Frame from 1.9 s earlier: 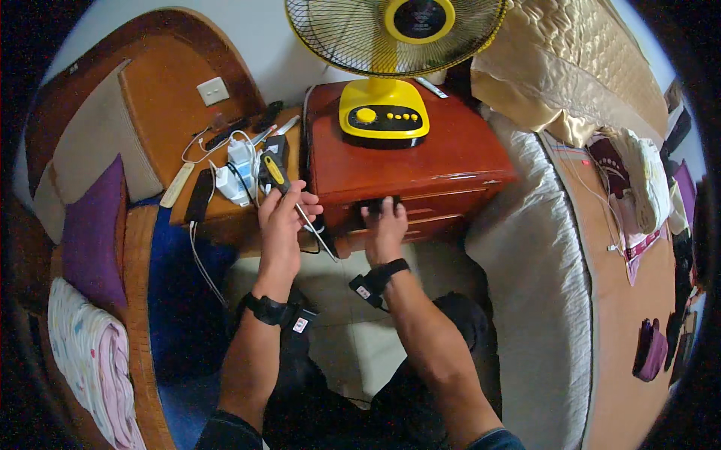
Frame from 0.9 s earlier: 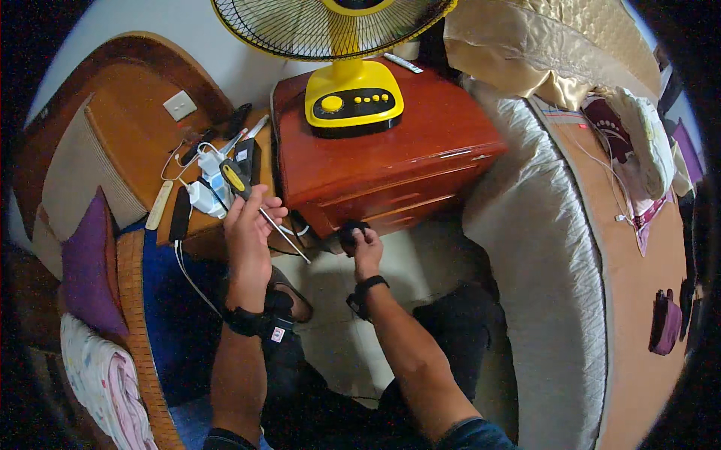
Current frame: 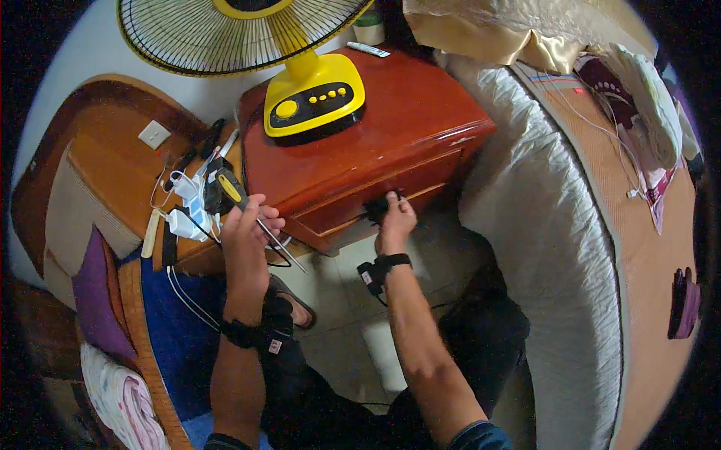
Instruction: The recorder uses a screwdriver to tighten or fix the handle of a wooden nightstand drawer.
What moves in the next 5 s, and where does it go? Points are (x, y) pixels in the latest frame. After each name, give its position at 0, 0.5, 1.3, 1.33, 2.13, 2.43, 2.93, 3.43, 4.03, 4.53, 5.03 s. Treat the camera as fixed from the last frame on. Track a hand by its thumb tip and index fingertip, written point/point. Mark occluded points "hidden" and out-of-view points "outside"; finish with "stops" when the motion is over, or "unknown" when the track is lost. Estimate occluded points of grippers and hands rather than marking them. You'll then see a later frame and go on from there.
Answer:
yellow and black screwdriver: (256, 218) (263, 213) (244, 217) (242, 218) (235, 224) (244, 218) (249, 220) (252, 219) (238, 225) (221, 231) (224, 227)
black cloth: (381, 207) (347, 237) (324, 245) (323, 244) (348, 250) (376, 233) (370, 234) (384, 254) (339, 253) (329, 259) (345, 258)
red wooden nightstand drawer: (385, 219) (385, 219) (385, 219) (385, 219) (385, 219) (385, 219) (382, 218) (395, 231) stops
left hand: (252, 200)/(262, 197) (263, 197)/(271, 195) (238, 205)/(248, 200) (239, 205)/(248, 200) (231, 210)/(241, 206) (242, 204)/(252, 200) (245, 204)/(255, 201) (247, 204)/(256, 199) (230, 207)/(242, 202) (212, 213)/(223, 208) (217, 208)/(228, 204)
right hand: (392, 192)/(386, 197) (350, 233)/(349, 234) (333, 233)/(331, 235) (336, 231)/(334, 234) (356, 245)/(356, 240) (388, 225)/(390, 216) (382, 223)/(385, 214) (398, 244)/(397, 239) (338, 263)/(334, 251) (338, 264)/(337, 250) (365, 248)/(368, 234)

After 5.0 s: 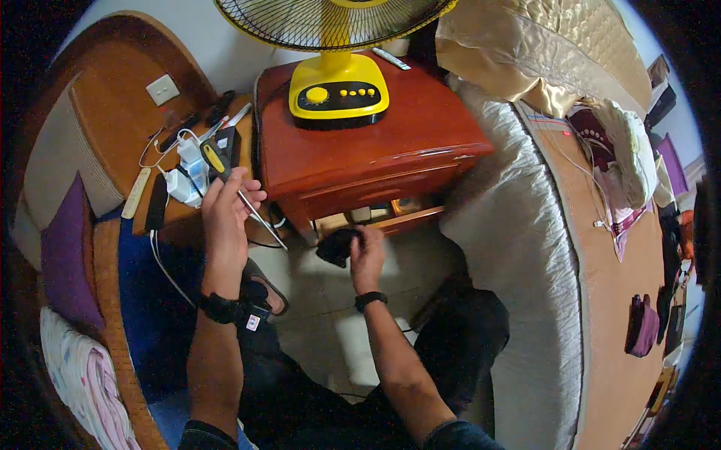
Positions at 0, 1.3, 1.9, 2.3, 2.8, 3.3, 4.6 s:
yellow and black screwdriver: (238, 192) (269, 187) (267, 187) (260, 189) (251, 191) (274, 187) (280, 187)
black cloth: (336, 246) (375, 243) (371, 223) (371, 220) (392, 215) (438, 186) (416, 217)
red wooden nightstand drawer: (385, 226) (377, 227) (378, 212) stops
left hand: (236, 171)/(244, 171) (268, 169)/(275, 170) (269, 168)/(274, 170) unknown
right hand: (356, 240)/(361, 227) (388, 237)/(390, 234) (375, 217)/(378, 211) (378, 216)/(381, 210) (400, 212)/(403, 207) (451, 181)/(456, 178) (428, 214)/(423, 210)

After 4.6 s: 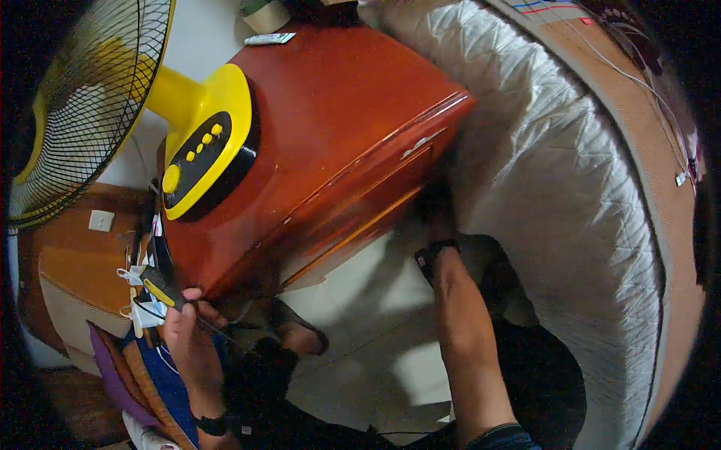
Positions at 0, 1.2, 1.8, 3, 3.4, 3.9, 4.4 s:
yellow and black screwdriver: (194, 314) (210, 314) (211, 313) (218, 350) (307, 403) (293, 400) (302, 404)
black cloth: (428, 202) (424, 207) (423, 212) (337, 277) (343, 276) (348, 278) (331, 286)
left hand: (185, 304)/(194, 291) (204, 304)/(213, 291) (207, 305)/(216, 291) (225, 346)/(233, 333) (321, 413)/(308, 402) (313, 413)/(301, 402) (315, 412)/(306, 398)
right hand: (441, 194)/(435, 189) (424, 205)/(429, 199) (426, 206)/(420, 201) (341, 276)/(338, 269) (344, 265)/(343, 270) (356, 261)/(358, 263) (328, 286)/(332, 287)

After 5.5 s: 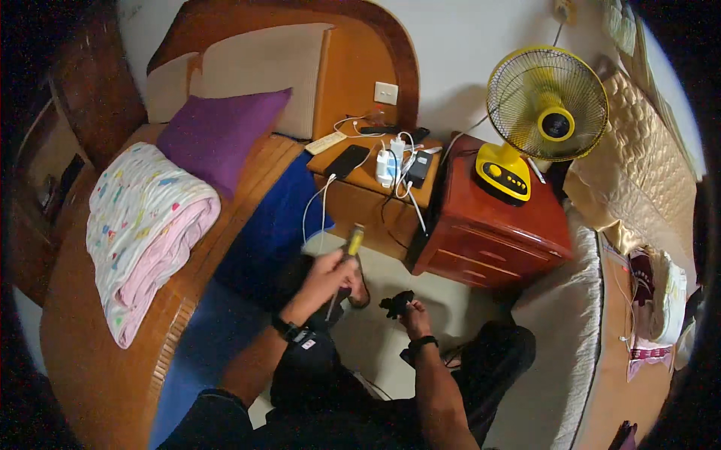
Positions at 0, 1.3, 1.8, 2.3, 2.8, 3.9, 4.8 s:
yellow and black screwdriver: (344, 268) (333, 253) (360, 240) (358, 227) (359, 229) (345, 228) (346, 229)
black cloth: (397, 304) (428, 268) (440, 256) (485, 250) (505, 234) (538, 254) (465, 216)
left hand: (362, 264)/(359, 272) (343, 241)/(345, 249) (371, 225)/(370, 234) (365, 213)/(367, 221) (361, 213)/(364, 221) (348, 210)/(352, 218) (347, 212)/(352, 221)
right hand: (412, 301)/(416, 304) (433, 259)/(432, 250) (451, 248)/(451, 240) (502, 244)/(505, 239) (515, 227)/(520, 227) (557, 252)/(561, 249) (472, 211)/(479, 207)

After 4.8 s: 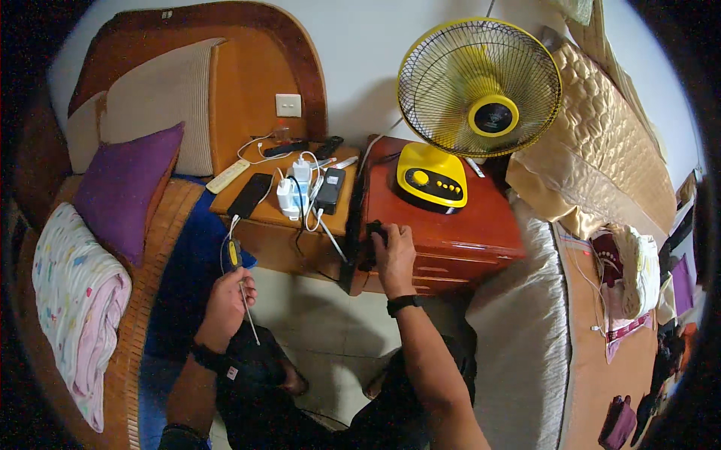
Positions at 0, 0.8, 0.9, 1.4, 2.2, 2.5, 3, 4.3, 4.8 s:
yellow and black screwdriver: (241, 287) (247, 286) (247, 287) (239, 290) (261, 287) (270, 287) (252, 290) (355, 289) (376, 297)
black cloth: (371, 243) (363, 249) (362, 246) (363, 226) (368, 247) (363, 242) (371, 215) (471, 263) (496, 260)
left hand: (238, 269)/(246, 277) (245, 270)/(252, 276) (244, 270)/(252, 276) (239, 274)/(245, 279) (261, 269)/(268, 274) (270, 270)/(278, 277) (252, 277)/(262, 283) (366, 277)/(365, 285) (385, 286)/(385, 293)
right hand: (377, 235)/(386, 229) (372, 231)/(380, 224) (372, 227)/(380, 219) (375, 195)/(381, 191) (385, 231)/(389, 222) (371, 220)/(379, 214) (373, 183)/(378, 179) (495, 249)/(501, 251) (518, 245)/(522, 249)

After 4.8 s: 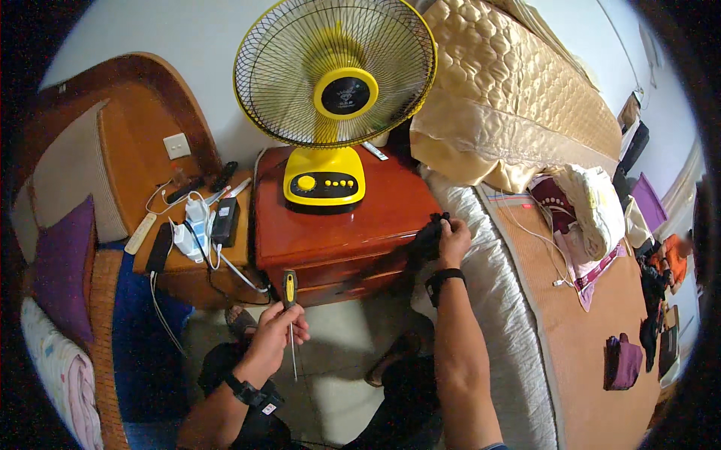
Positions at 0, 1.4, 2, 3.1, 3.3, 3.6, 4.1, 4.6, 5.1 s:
yellow and black screwdriver: (291, 321) (283, 322) (304, 318) (235, 313) (223, 314) (231, 310) (256, 314) (246, 309) (233, 313)
black cloth: (425, 242) (439, 236) (441, 222) (281, 217) (286, 211) (286, 211) (276, 248) (333, 262) (392, 249)
left hand: (296, 307)/(300, 314) (289, 310)/(294, 317) (314, 314)/(320, 321) (235, 302)/(248, 310) (222, 303)/(236, 310) (230, 298)/(243, 305) (259, 301)/(267, 306) (249, 296)/(255, 302) (234, 298)/(241, 307)
right hand: (445, 220)/(451, 223) (454, 223)/(459, 222) (443, 201)/(449, 201) (273, 193)/(281, 184) (278, 182)/(285, 174) (279, 188)/(285, 179) (278, 234)/(278, 224) (345, 232)/(348, 226) (405, 228)/(413, 227)

